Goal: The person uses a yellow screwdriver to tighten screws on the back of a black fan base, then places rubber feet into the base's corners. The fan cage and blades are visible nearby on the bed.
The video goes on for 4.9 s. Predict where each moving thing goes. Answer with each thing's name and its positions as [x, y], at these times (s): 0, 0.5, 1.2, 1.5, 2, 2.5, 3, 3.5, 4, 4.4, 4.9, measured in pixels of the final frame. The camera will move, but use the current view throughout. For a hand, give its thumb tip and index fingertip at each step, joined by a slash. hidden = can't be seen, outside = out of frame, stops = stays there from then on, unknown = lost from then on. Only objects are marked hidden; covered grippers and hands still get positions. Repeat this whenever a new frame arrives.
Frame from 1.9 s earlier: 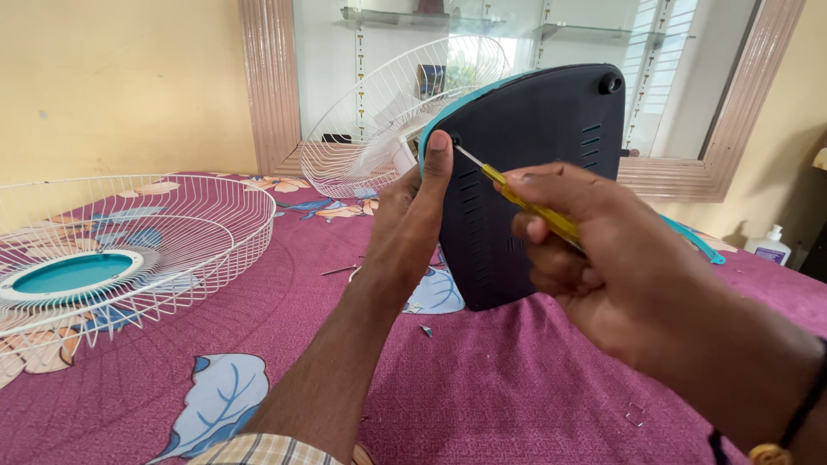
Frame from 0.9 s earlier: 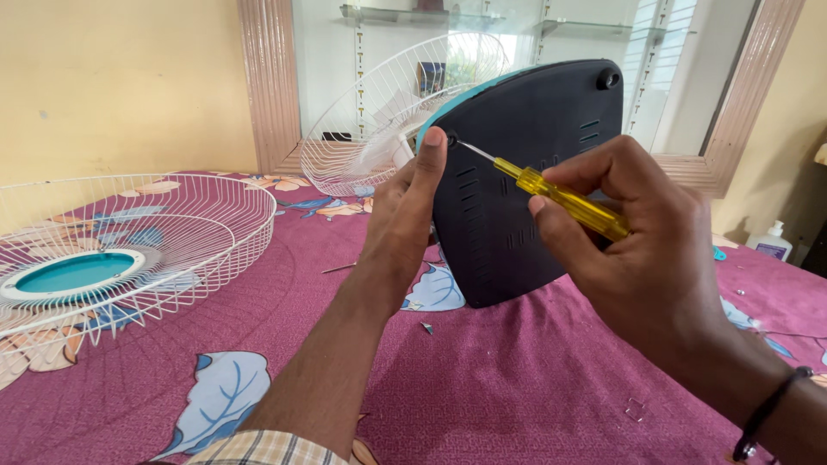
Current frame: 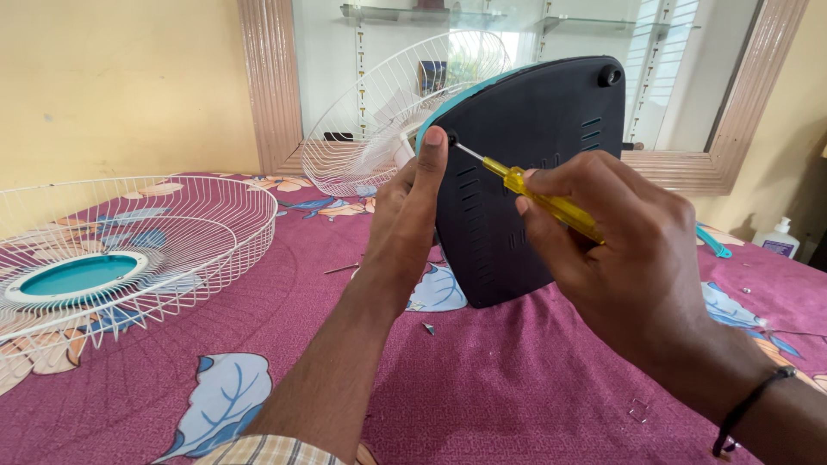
yellow screwdriver: [527, 189] [530, 186] [531, 199] [542, 194] [566, 154] [528, 156] [523, 160] [521, 150] [519, 139] [522, 157] [547, 146]
left hand: [430, 135]/[466, 187] [430, 137]/[471, 174] [428, 135]/[446, 159] [418, 129]/[439, 139] [411, 107]/[430, 116] [414, 103]/[427, 113] [416, 103]/[428, 117] [411, 102]/[425, 124] [413, 103]/[428, 121] [420, 106]/[443, 121] [410, 99]/[432, 114]
right hand: [527, 204]/[542, 188] [527, 197]/[537, 185] [562, 189]/[545, 220] [570, 182]/[568, 212] [566, 169]/[562, 165] [524, 173]/[518, 143] [517, 174]/[513, 136] [518, 167]/[512, 133] [520, 140]/[513, 136] [557, 141]/[542, 180] [543, 167]/[541, 139]

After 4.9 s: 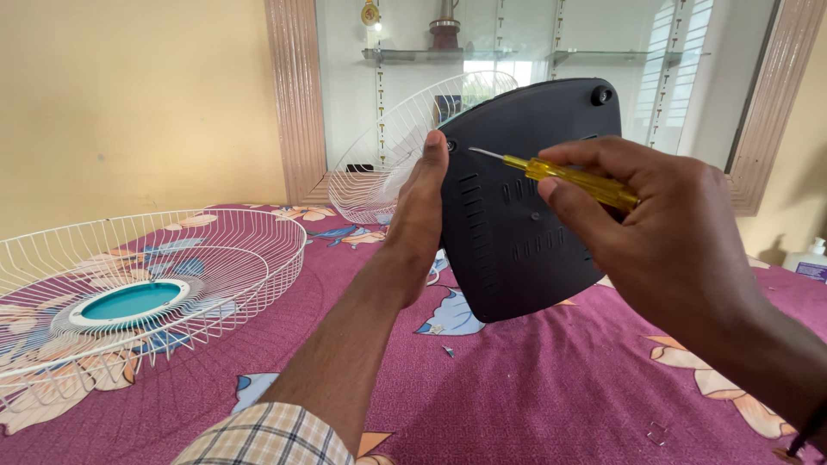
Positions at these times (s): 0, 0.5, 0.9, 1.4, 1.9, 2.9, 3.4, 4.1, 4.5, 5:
yellow screwdriver: [553, 173] [536, 172] [535, 174] [534, 157] [522, 165] [541, 150] [526, 161] [527, 139] [523, 147] [556, 170]
table fan with black base: [531, 199] [535, 201] [537, 200] [547, 192] [540, 200] [539, 189] [541, 191] [545, 193] [542, 196] [536, 205]
left hand: [427, 136]/[447, 144] [432, 135]/[450, 143] [433, 135]/[448, 145] [448, 121]/[460, 131] [434, 124]/[457, 139] [433, 108]/[447, 124] [436, 109]/[452, 128] [448, 107]/[457, 118] [441, 110]/[456, 121] [437, 119]/[452, 137]
right hand: [550, 192]/[547, 167] [531, 192]/[524, 153] [530, 193]/[521, 156] [542, 156]/[533, 153] [548, 150]/[527, 186] [538, 169]/[533, 132] [532, 182]/[529, 150] [532, 146]/[524, 134] [552, 137]/[547, 180] [561, 181]/[553, 176]

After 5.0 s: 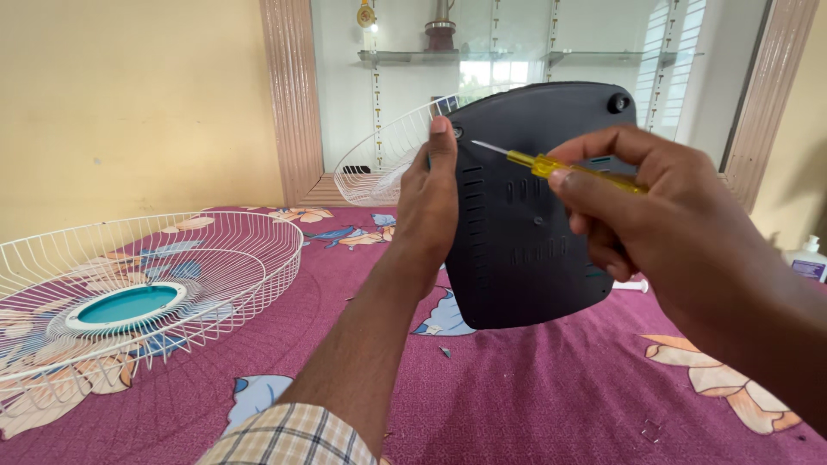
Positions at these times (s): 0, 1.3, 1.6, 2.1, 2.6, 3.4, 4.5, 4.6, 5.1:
yellow screwdriver: [556, 169] [531, 139] [529, 121] [532, 122] [574, 143] [547, 126] [541, 112] [542, 121] [577, 124]
table fan with black base: [536, 204] [536, 195] [544, 187] [548, 191] [544, 206] [544, 191] [553, 191] [551, 194] [551, 198]
left hand: [437, 119]/[452, 138] [432, 105]/[444, 127] [444, 95]/[456, 114] [449, 98]/[462, 115] [448, 110]/[455, 127] [446, 92]/[448, 114] [454, 95]/[460, 111] stops
right hand: [560, 180]/[552, 175] [533, 156]/[523, 123] [532, 137]/[529, 114] [537, 114]/[537, 134] [583, 151]/[571, 153] [549, 143]/[545, 114] [551, 97]/[539, 134] [561, 104]/[542, 141] [571, 143]/[568, 111]

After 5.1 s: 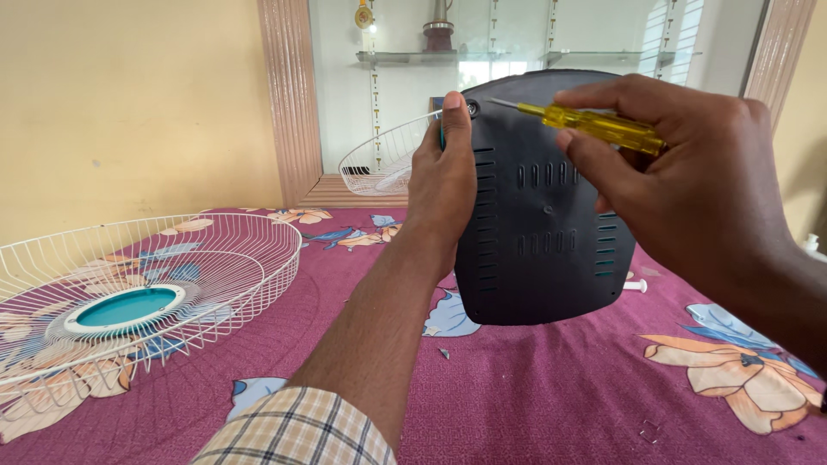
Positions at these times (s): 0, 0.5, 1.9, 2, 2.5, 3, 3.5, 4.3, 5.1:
yellow screwdriver: [574, 121] [561, 122] [546, 126] [544, 130] [569, 143] [600, 162] [638, 162] [616, 177] [576, 163]
table fan with black base: [548, 196] [551, 198] [555, 205] [555, 206] [556, 210] [551, 224] [548, 225] [544, 223] [549, 228]
left hand: [450, 91]/[459, 112] [455, 93]/[453, 115] [460, 95]/[464, 119] [459, 97]/[467, 119] [459, 107]/[467, 128] [452, 130]/[468, 155] [442, 139]/[462, 155] [440, 141]/[456, 148] [522, 161]/[476, 108]
right hand: [568, 140]/[564, 108] [561, 140]/[554, 107] [553, 122]/[548, 151] [557, 119]/[545, 156] [589, 139]/[579, 173] [617, 169]/[603, 171] [640, 176]/[628, 161] [614, 191]/[608, 175] [569, 176]/[561, 145]

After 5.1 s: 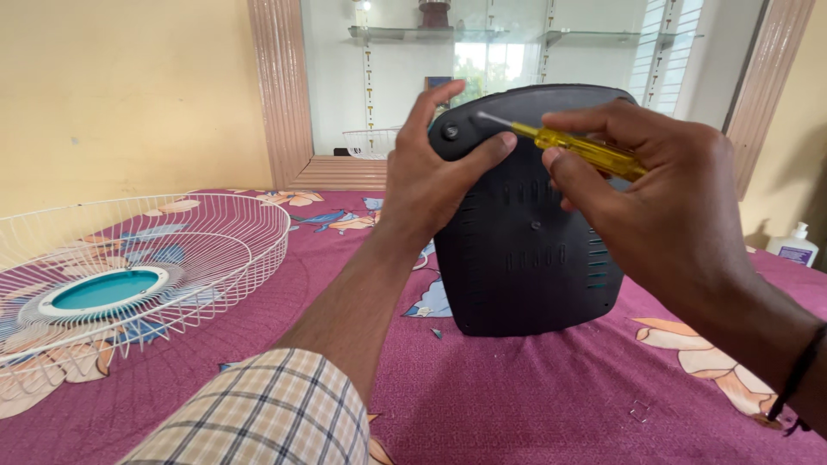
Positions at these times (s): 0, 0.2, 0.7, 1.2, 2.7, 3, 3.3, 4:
yellow screwdriver: [561, 143] [552, 159] [544, 158] [539, 168] [565, 142] [573, 132] [571, 138] [592, 133]
left hand: [508, 142]/[463, 86] [524, 138]/[493, 99] [530, 136]/[491, 109] [531, 135]/[490, 109] [528, 140]/[487, 110] [522, 140]/[482, 117] [528, 138]/[486, 118] [547, 137]/[500, 114]
right hand: [554, 157]/[547, 125] [548, 170]/[541, 143] [538, 172]/[532, 137] [533, 181]/[532, 150] [577, 148]/[577, 150] [577, 143]/[575, 126] [574, 159]/[576, 121] [589, 152]/[593, 125]

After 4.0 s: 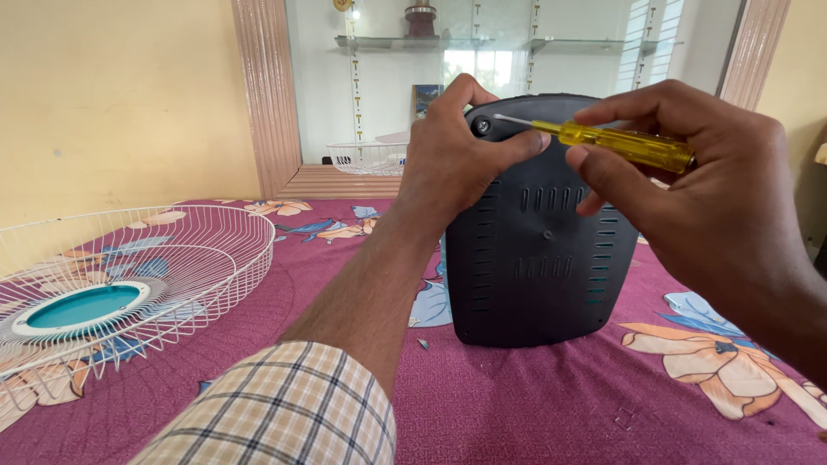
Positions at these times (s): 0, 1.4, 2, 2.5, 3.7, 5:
yellow screwdriver: [589, 137] [566, 138] [597, 137] [586, 144] [573, 140] [566, 131]
left hand: [543, 142]/[494, 119] [545, 145]/[495, 117] [546, 142]/[496, 117] [542, 146]/[497, 113] [539, 147]/[494, 112] [545, 178]/[493, 116]
right hand: [586, 157]/[589, 129] [564, 132]/[574, 129] [614, 130]/[594, 152] [588, 161]/[587, 129] [583, 160]/[574, 126] [578, 118]/[577, 168]

